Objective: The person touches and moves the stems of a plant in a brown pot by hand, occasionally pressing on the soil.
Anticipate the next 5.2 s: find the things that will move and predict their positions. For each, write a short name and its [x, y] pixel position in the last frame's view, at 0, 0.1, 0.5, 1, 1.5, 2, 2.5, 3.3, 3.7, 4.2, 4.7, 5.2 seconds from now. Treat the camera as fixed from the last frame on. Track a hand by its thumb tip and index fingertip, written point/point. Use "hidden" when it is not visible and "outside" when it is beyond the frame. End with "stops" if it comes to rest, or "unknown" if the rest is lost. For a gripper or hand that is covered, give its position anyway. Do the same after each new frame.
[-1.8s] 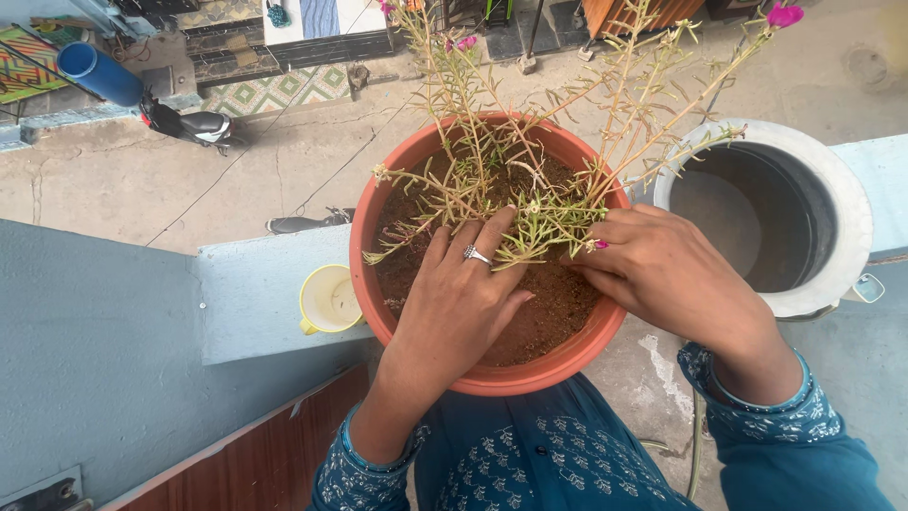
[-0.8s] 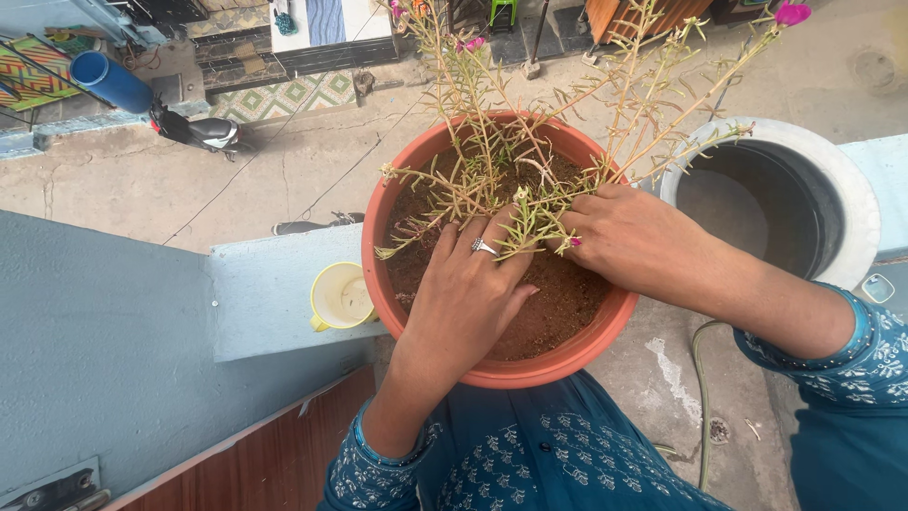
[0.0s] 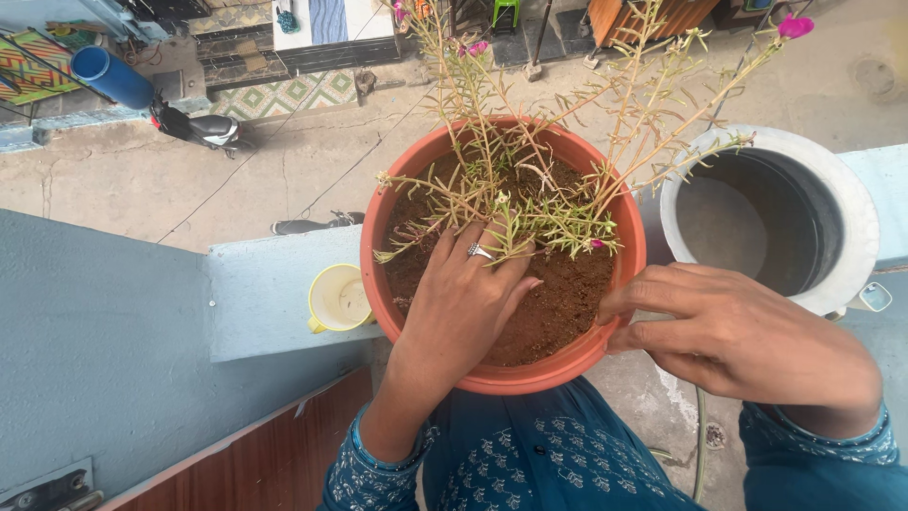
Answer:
green plant with pink flowers: [536, 189] [535, 187] [536, 184] [537, 183] [533, 183] [533, 179] [524, 180] [518, 190] [518, 190] [514, 192] [511, 195] [509, 201]
left hand: [535, 283]/[527, 241] [533, 283]/[525, 243] [532, 283]/[525, 245] [522, 277]/[521, 250] [529, 277]/[519, 266] [542, 269]/[542, 208] [503, 265]/[523, 244] [482, 238]/[493, 220] [474, 249]/[491, 233] [494, 307]/[493, 296] [484, 299]/[487, 285] [479, 298]/[489, 286]
right hand: [650, 363]/[615, 344] [632, 357]/[607, 338] [554, 270]/[543, 260] [560, 260]/[548, 256] [564, 254]/[550, 253] [622, 212]/[614, 204] [573, 303]/[534, 279] [548, 286]/[524, 257] [570, 323]/[545, 302] [563, 284]/[532, 258] [536, 271]/[518, 249] [562, 286]/[557, 265]

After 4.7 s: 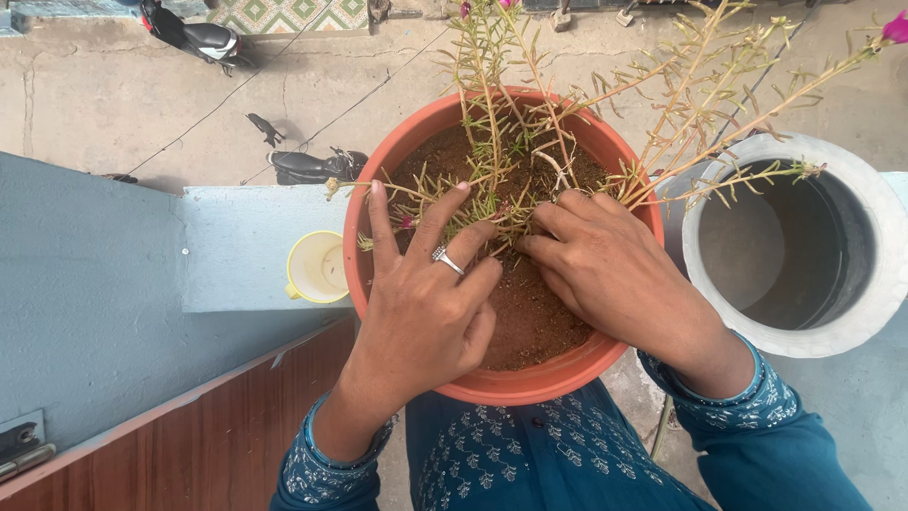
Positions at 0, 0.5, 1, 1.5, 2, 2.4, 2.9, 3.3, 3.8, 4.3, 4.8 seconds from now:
green plant with pink flowers: [522, 182] [519, 189] [517, 193] [514, 191] [511, 184] [509, 182] [510, 179] [508, 176] [515, 182] [508, 204] [490, 201]
left hand: [478, 296]/[484, 281] [473, 295]/[486, 282] [482, 292]/[488, 282] [480, 291]/[482, 281] [472, 299]/[481, 276] [465, 297]/[473, 274] [463, 294]/[472, 268] [465, 286]/[474, 265] [468, 283]/[476, 265] [466, 295]/[483, 290] [431, 285]/[450, 275]
right hand: [540, 270]/[523, 243] [567, 293]/[565, 269] [604, 336]/[584, 305] [570, 297]/[549, 266] [536, 258]/[531, 241] [570, 327]/[575, 327] [620, 342]/[633, 308] [524, 293]/[518, 256] [538, 289]/[521, 263] [570, 286]/[540, 282] [530, 283]/[474, 265]

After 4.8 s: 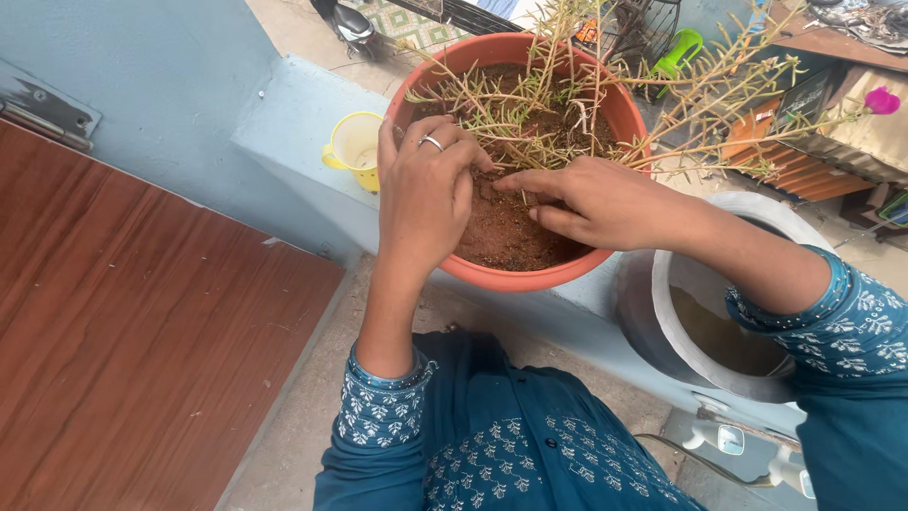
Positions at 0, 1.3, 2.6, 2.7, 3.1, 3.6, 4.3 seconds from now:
green plant with pink flowers: [542, 121] [528, 97] stops
right hand: [535, 216]/[500, 185] [567, 235]/[494, 218] [541, 223]/[482, 208] [550, 225]/[478, 211] [549, 230]/[485, 225] [546, 221]/[485, 214] [535, 212]/[478, 200]

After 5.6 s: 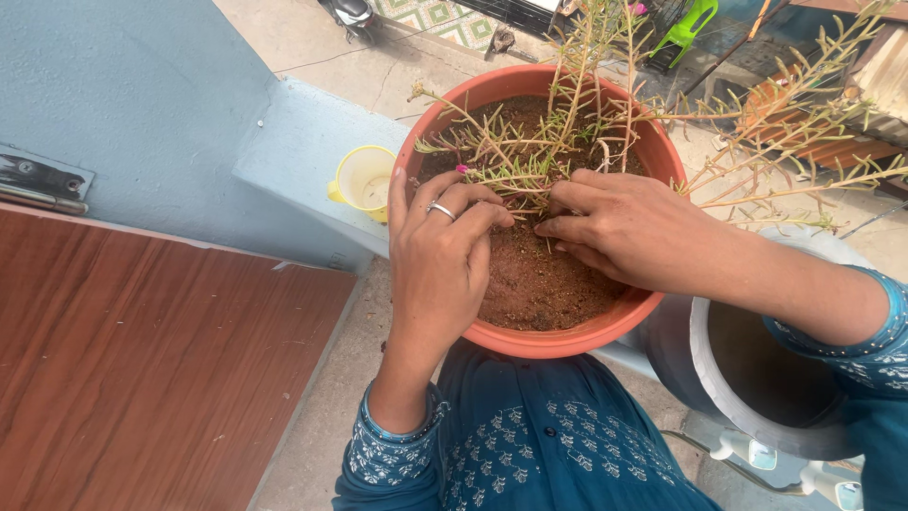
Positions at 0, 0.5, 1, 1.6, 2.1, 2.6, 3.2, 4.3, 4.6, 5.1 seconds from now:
left hand: [482, 220]/[502, 221] [482, 222]/[503, 220] [480, 220]/[500, 221] [479, 220]/[501, 222] [481, 223]/[501, 220] [479, 222]/[503, 221] [480, 220]/[501, 219] [500, 242]/[530, 218] [496, 243]/[509, 219] [495, 241]/[507, 222]
right hand: [575, 258]/[536, 228] [568, 251]/[551, 229] [564, 251]/[552, 232] [613, 306]/[584, 275] [549, 252]/[546, 237] [636, 339]/[625, 314] [559, 242]/[563, 230] [566, 241]/[552, 220] [559, 237]/[539, 217] [536, 232]/[540, 220]

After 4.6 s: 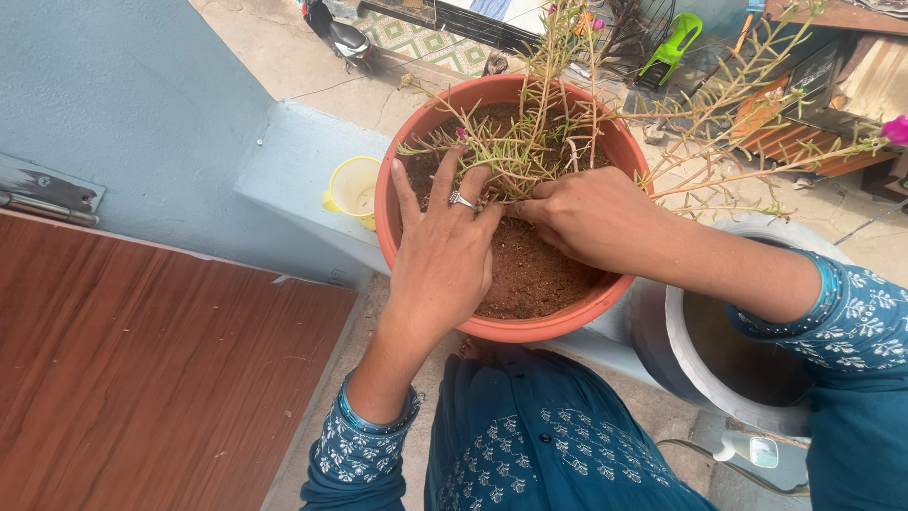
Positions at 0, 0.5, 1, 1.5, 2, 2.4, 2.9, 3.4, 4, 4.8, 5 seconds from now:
left hand: [481, 237]/[493, 216] [480, 235]/[491, 218] [479, 234]/[494, 215] [480, 233]/[500, 203] [475, 234]/[495, 189] stops
right hand: [542, 232]/[522, 215] [519, 227]/[522, 216] [577, 284]/[570, 268] [547, 252]/[540, 230] [538, 220]/[533, 209] [541, 223]/[532, 211] [593, 256]/[584, 242] [632, 331]/[629, 315] [552, 226]/[556, 213] [557, 226]/[528, 215] [539, 228]/[518, 210]

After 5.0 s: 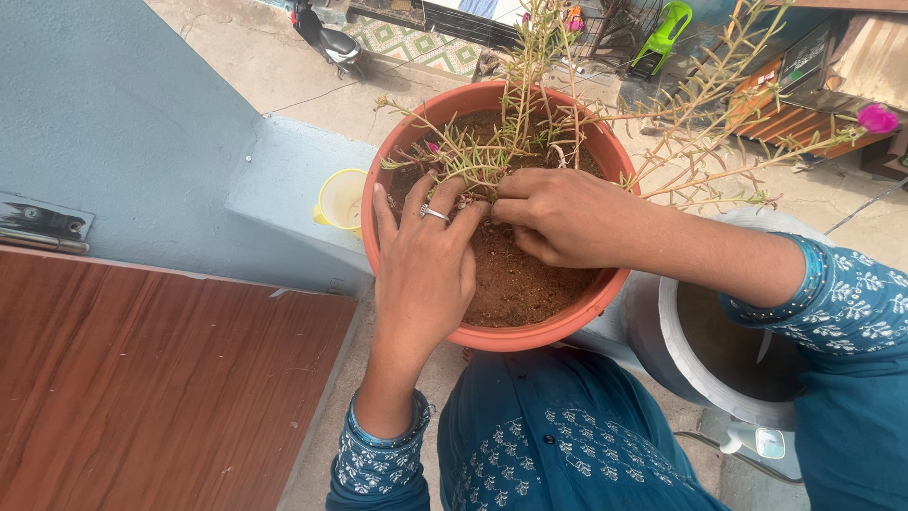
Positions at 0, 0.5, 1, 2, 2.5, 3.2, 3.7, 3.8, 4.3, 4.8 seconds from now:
right hand: [527, 238]/[506, 220] [519, 227]/[506, 217] [522, 245]/[503, 214] [533, 237]/[510, 218] [526, 220]/[522, 213] [525, 218]/[523, 209] [524, 220]/[513, 210] [523, 220]/[510, 213] [540, 297]/[547, 276] [621, 303]/[608, 294]

